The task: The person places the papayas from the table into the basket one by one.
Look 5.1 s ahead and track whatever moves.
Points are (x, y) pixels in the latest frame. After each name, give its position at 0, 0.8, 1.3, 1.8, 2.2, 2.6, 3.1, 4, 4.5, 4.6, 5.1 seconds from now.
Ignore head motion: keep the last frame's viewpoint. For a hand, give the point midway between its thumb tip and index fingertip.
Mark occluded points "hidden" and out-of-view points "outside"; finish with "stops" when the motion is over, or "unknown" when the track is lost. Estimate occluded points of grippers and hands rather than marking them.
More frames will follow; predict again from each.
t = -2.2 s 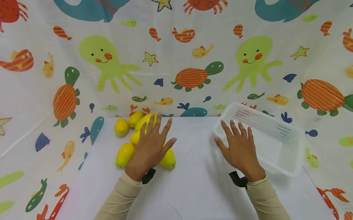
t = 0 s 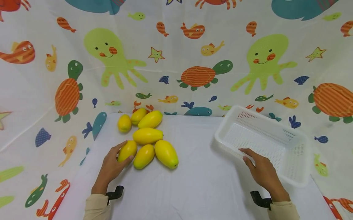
white plastic basket: (262, 145) (253, 148) (248, 149) (244, 149) (239, 149) (237, 151) stops
small yellow papaya: (127, 151) (127, 151) (123, 152) (136, 143) (158, 135) (181, 131) (205, 130) (216, 132) (214, 134) stops
left hand: (126, 149) (124, 149) (118, 148) (130, 139) (152, 133) (175, 129) (201, 128) (213, 132) (211, 134) stops
right hand: (238, 155) (235, 165) (232, 170) (229, 174) (227, 176) (226, 178) stops

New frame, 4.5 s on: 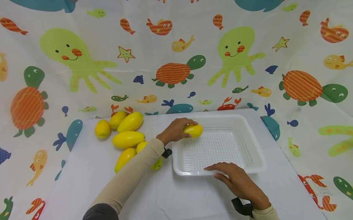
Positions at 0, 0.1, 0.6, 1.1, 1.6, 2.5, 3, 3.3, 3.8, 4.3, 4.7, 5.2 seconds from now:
small yellow papaya: (192, 131) (192, 131) (192, 132) (192, 133) (191, 134) (189, 134) (188, 134) (187, 134) stops
left hand: (191, 130) (192, 131) (192, 133) (191, 134) (192, 135) (189, 135) (189, 135) (188, 134) (168, 132) (140, 139) (123, 153) (124, 158)
right hand: (207, 174) (207, 174) (207, 174) (207, 175) (215, 170) (245, 144) (250, 138) (246, 138) stops

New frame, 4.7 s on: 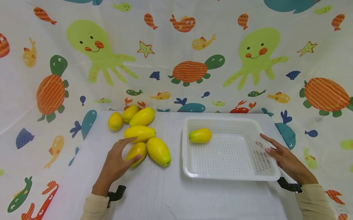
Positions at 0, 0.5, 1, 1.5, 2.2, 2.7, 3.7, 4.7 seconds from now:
small yellow papaya: (136, 153) (136, 154) (136, 154) (132, 150) (147, 139) (162, 136) (192, 136) (203, 144)
left hand: (135, 148) (136, 152) (135, 153) (130, 149) (145, 139) (163, 136) (193, 136) (204, 146)

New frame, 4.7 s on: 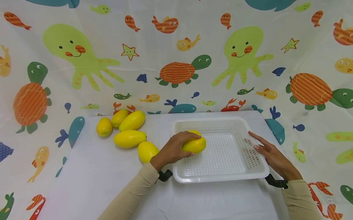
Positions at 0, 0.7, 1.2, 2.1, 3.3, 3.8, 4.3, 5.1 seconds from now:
small yellow papaya: (194, 145) (192, 148) (192, 151) (192, 156) (193, 153) stops
left hand: (194, 147) (193, 150) (194, 153) (194, 153) (138, 135) (128, 138) (130, 142) (127, 134)

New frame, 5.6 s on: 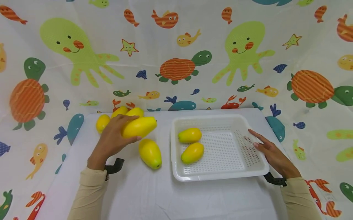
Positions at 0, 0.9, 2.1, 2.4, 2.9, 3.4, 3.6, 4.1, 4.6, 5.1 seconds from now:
large yellow papaya: (140, 128) (167, 131) (202, 153) (205, 159) (201, 163) (199, 164) stops
left hand: (136, 127) (164, 132) (200, 153) (202, 160) (199, 164) (197, 164) (197, 165) (197, 164) (196, 161) (182, 151)

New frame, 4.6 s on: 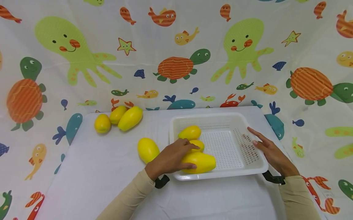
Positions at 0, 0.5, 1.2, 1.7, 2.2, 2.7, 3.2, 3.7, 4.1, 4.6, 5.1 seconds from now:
large yellow papaya with green tip: (148, 150) (148, 150) (148, 150) (148, 150) (147, 153) (149, 151) (147, 148) (153, 141) (167, 138) (183, 138) (196, 139)
left hand: (195, 160) (181, 150) (158, 142) (150, 145) (149, 150) (148, 150) (145, 147) (151, 138) (165, 135) (180, 135) (193, 135)

